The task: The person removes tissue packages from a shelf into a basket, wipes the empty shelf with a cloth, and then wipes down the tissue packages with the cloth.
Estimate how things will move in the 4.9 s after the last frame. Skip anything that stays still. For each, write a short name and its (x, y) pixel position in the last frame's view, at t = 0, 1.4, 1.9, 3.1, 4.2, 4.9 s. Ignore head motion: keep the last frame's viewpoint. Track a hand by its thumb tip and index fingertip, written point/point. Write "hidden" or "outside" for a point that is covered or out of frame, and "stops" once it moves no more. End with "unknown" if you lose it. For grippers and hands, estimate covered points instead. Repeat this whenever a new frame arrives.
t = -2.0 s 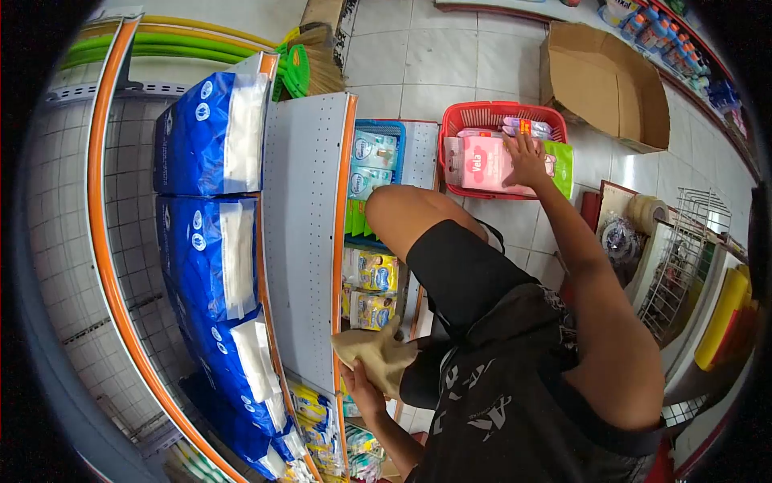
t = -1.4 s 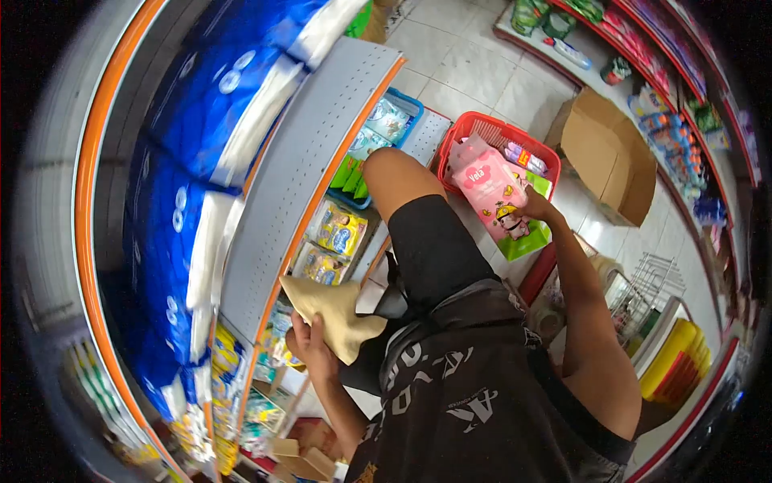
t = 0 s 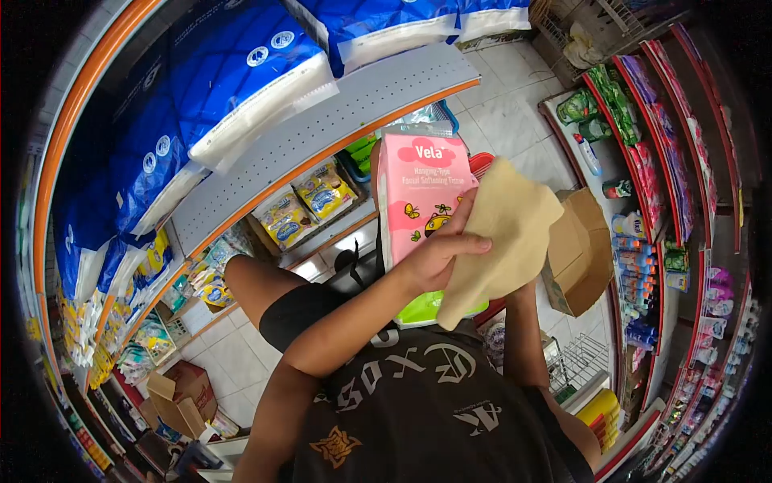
pink and green Vela tissue package: (425, 217) (433, 222) (436, 232) (441, 237) (439, 226) (438, 224)
beige cloth: (504, 235) (399, 271) (380, 146) hidden (421, 334) (422, 335)
left hand: (489, 245)/(491, 187) (399, 132)/(408, 126) (395, 127)/(404, 129) (406, 134)/(417, 129) (393, 135)/(400, 132) (388, 134)/(394, 131)
right hand: (538, 227)/(510, 201) (414, 296)/(401, 271) (383, 152)/(382, 124) (379, 196)/(402, 199) (445, 321)/(411, 314) (457, 324)/(417, 336)

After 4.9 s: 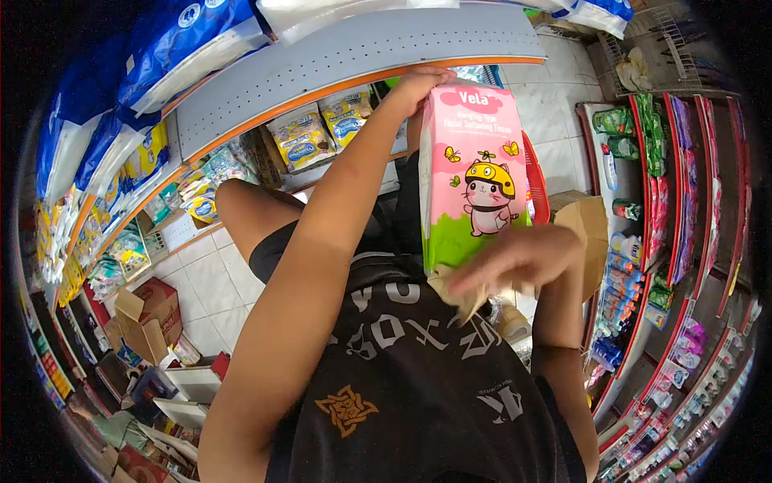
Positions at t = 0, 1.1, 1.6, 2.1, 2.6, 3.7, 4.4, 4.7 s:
pink and green Vela tissue package: (474, 181) (469, 190) (456, 188) (446, 184) (442, 187) (450, 185) stops
beige cloth: (461, 292) (520, 131) (510, 115) (486, 130) (464, 145) (472, 102) (454, 133) (478, 250)
left hand: (449, 77)/(455, 76) (483, 74)/(481, 83) (486, 102)/(484, 100) (477, 92)/(460, 98) (472, 96)/(455, 100) (468, 90)/(454, 97) (461, 84)/(453, 87) (461, 85)/(447, 85)
right hand: (498, 288)/(459, 292) (510, 120)/(518, 118) (522, 94)/(521, 92) (456, 256)/(471, 247) (459, 149)/(466, 136) (468, 98)/(470, 90) (446, 137)/(454, 120) (462, 250)/(455, 234)

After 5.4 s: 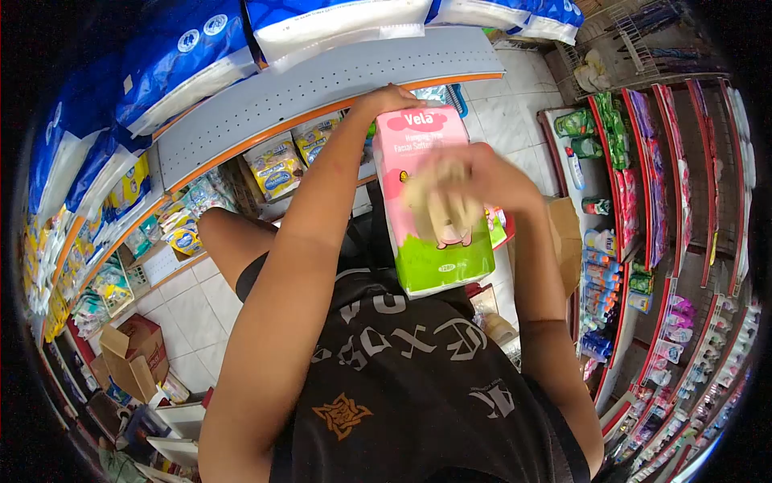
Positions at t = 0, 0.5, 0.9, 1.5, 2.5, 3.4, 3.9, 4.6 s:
pink and green Vela tissue package: (432, 199) (430, 195) (428, 192) (431, 195) (399, 178) (395, 162) (412, 170) (413, 172)
beige cloth: (444, 199) (433, 242) (407, 276) (408, 233) (453, 269) (436, 250) (427, 250) (430, 245)
left hand: (428, 106)/(417, 108) (426, 104)/(415, 108) (424, 103)/(413, 107) (424, 102)/(413, 107) (441, 270)/(452, 251) (422, 251)/(435, 234) (412, 251)/(425, 233) (417, 248)/(430, 232)
right hand: (437, 191)/(427, 174) (426, 261)/(416, 246) (421, 280)/(402, 269) (421, 254)/(407, 239) (476, 355)/(470, 346) (497, 307)/(501, 300) (472, 302)/(481, 290) (469, 340)/(462, 331)

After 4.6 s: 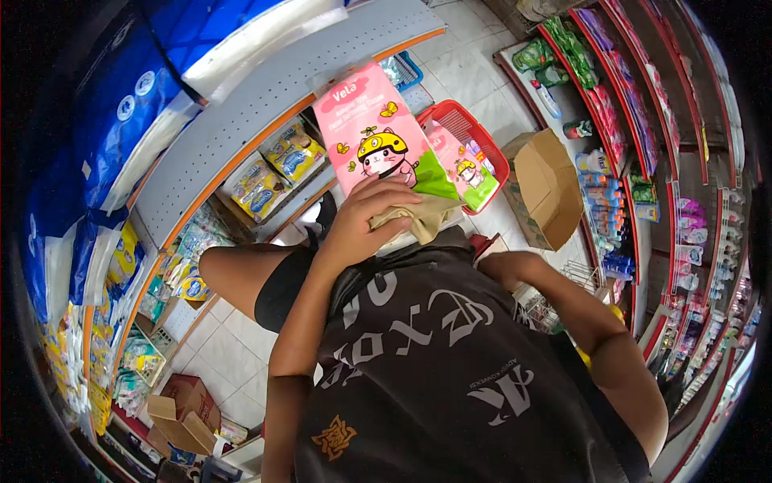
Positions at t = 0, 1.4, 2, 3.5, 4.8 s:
pink and green Vela tissue package: (380, 151) (389, 165) (433, 177) (476, 189) (442, 186)
beige cloth: (420, 216) (422, 213) (449, 232) (470, 205) (469, 160)
left hand: (408, 223)/(415, 203) (432, 213)/(393, 158) (398, 94)/(357, 88) (223, 377)/(225, 369) (407, 94)/(406, 90)
right hand: (491, 296)/(482, 288) (430, 231)/(402, 192) (471, 239)/(464, 219) (477, 217)/(470, 196) (470, 171)/(471, 153)

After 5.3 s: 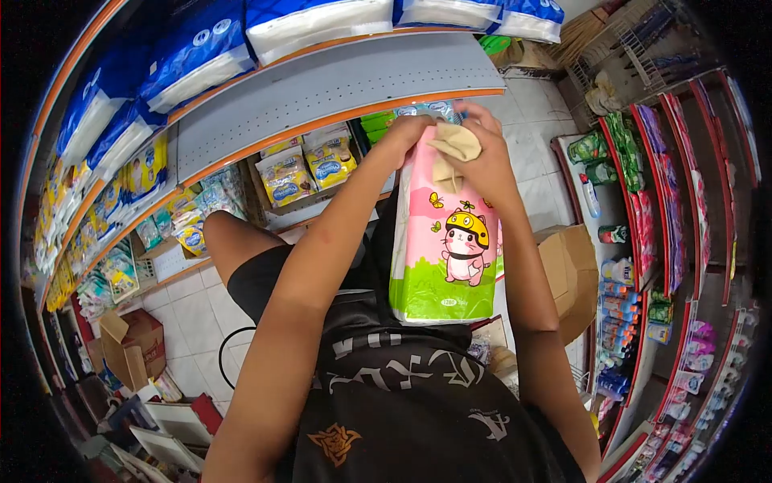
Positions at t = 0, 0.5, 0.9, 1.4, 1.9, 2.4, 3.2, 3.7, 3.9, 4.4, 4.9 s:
pink and green Vela tissue package: (446, 226) (447, 227) (446, 229) (451, 232) (457, 229) (449, 229) (451, 228) (447, 226) (456, 232) (440, 222) (428, 218)
beige cloth: (454, 150) (454, 171) (452, 180) (465, 183) (489, 205) (427, 235) (485, 206) (456, 313) (502, 149) (495, 279) (424, 272)
left hand: (435, 121)/(441, 126) (442, 123)/(444, 127) (442, 124)/(444, 128) (440, 123)/(443, 127) (441, 125)/(445, 129) (441, 129)/(444, 132) (444, 123)/(444, 131) (450, 137)/(444, 138) (460, 135)/(455, 138) (438, 124)/(434, 133) (419, 118)/(416, 125)
right hand: (445, 155)/(450, 109) (465, 126)/(459, 150) (466, 112)/(468, 153) (465, 119)/(473, 152) (503, 170)/(477, 174) (420, 242)/(416, 229) (472, 213)/(477, 191) (454, 328)/(446, 302) (489, 146)/(499, 130) (488, 273)/(479, 254) (419, 286)/(417, 267)

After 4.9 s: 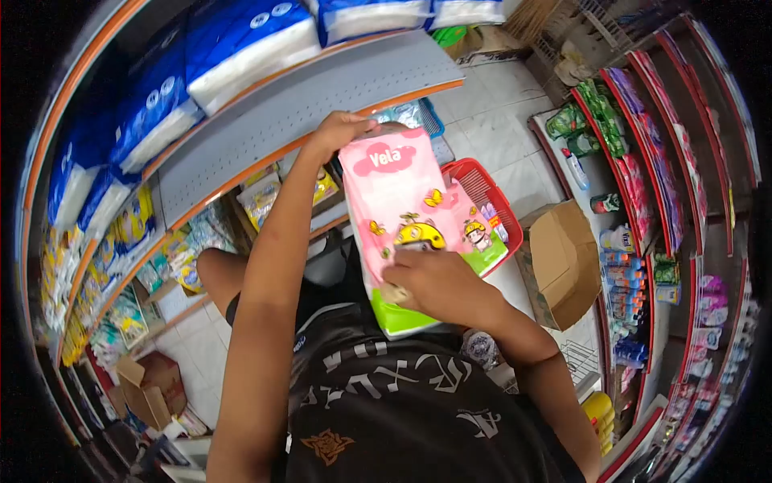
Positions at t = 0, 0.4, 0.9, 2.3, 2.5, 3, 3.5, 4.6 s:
pink and green Vela tissue package: (404, 223) (417, 231) (415, 235) (415, 230) (406, 225) (418, 231) (420, 226) (418, 223)
beige cloth: (399, 280) (413, 160) (405, 191) (372, 187) (410, 313) (371, 165) (453, 246) (412, 136)
left hand: (377, 127)/(377, 135) (394, 114)/(381, 117) (413, 133)/(410, 133) (399, 132)/(400, 132) (389, 133)/(391, 132) (383, 139)/(379, 136) (392, 133)/(389, 134) (388, 133)/(390, 131)
right hand: (396, 295)/(392, 277) (402, 156)/(402, 148) (402, 198)/(396, 190) (370, 194)/(367, 181) (418, 316)/(410, 312) (370, 174)/(364, 153) (452, 255)/(435, 233) (415, 139)/(402, 122)

